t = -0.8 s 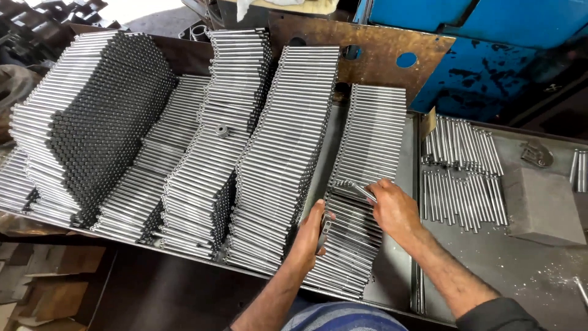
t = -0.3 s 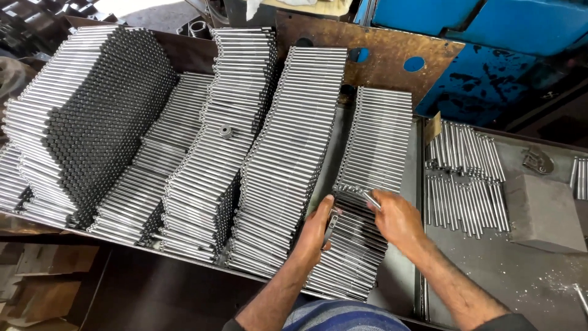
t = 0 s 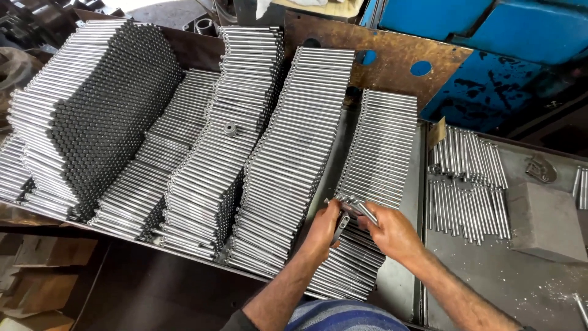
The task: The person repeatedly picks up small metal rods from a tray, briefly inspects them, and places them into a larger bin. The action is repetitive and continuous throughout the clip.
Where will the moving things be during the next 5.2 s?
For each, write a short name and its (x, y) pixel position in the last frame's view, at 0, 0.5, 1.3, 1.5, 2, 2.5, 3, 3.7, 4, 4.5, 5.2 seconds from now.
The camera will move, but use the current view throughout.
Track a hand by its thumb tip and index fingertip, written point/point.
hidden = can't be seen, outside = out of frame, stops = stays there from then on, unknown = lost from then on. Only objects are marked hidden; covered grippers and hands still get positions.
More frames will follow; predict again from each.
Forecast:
small metal gauge: (341, 226) (321, 229) (337, 229) (326, 221) (340, 222) (331, 221) (344, 232) (386, 229) (366, 209) (338, 214) (347, 173)
small bunch of steel rods: (359, 210) (362, 213) (362, 207) (370, 189) (360, 205) (369, 191) (351, 219) (380, 207) (452, 225) (443, 191) hidden
left hand: (340, 195)/(334, 210) (326, 200)/(335, 217) (337, 198)/(344, 211) (321, 194)/(337, 208) (337, 202)/(351, 211) (327, 193)/(342, 205) (343, 212)/(351, 224) (391, 248)/(385, 228) (385, 223)/(372, 197) (360, 222)/(346, 203) (366, 176)/(352, 166)
right hand: (364, 219)/(360, 218) (365, 222)/(365, 222) (355, 223)/(355, 225) (372, 201)/(370, 199) (349, 215)/(349, 218) (375, 197)/(366, 184) (354, 221)/(352, 235) (409, 222)/(403, 216) (450, 223)/(446, 217) (442, 194)/(446, 186) (389, 202)/(408, 180)

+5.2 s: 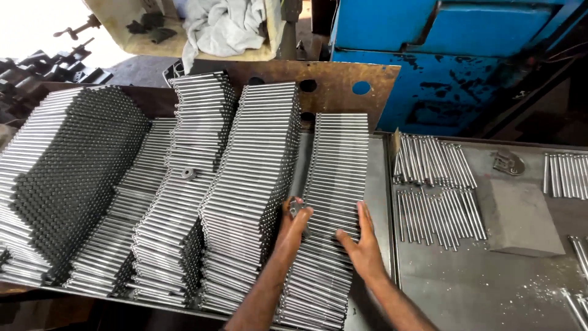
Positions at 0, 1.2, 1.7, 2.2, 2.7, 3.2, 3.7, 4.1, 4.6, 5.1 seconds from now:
small metal gauge: (295, 207) (324, 200) (329, 200) (323, 199) (304, 231) (304, 255) (293, 257) (290, 258) (287, 254) (287, 261)
handful of steel rods: hidden (578, 309) (584, 317) (520, 299) (447, 259) (322, 239) (320, 233) (328, 243) (315, 222) (319, 243)
left hand: (309, 209)/(302, 198) (339, 210)/(330, 189) (343, 207)/(333, 188) (339, 207)/(328, 188) (320, 230)/(310, 207) (298, 232)/(303, 244) (284, 228)/(295, 239) (291, 239)/(301, 249) (276, 224)/(287, 227) (286, 239)/(299, 247)
right hand: (342, 230)/(364, 203) (556, 306)/outside (565, 317)/outside (513, 288)/(510, 276) (426, 258)/(424, 252) (323, 253)/(320, 249) (325, 243)/(326, 223) (318, 256)/(321, 252) (324, 234)/(318, 217) (309, 255)/(323, 251)

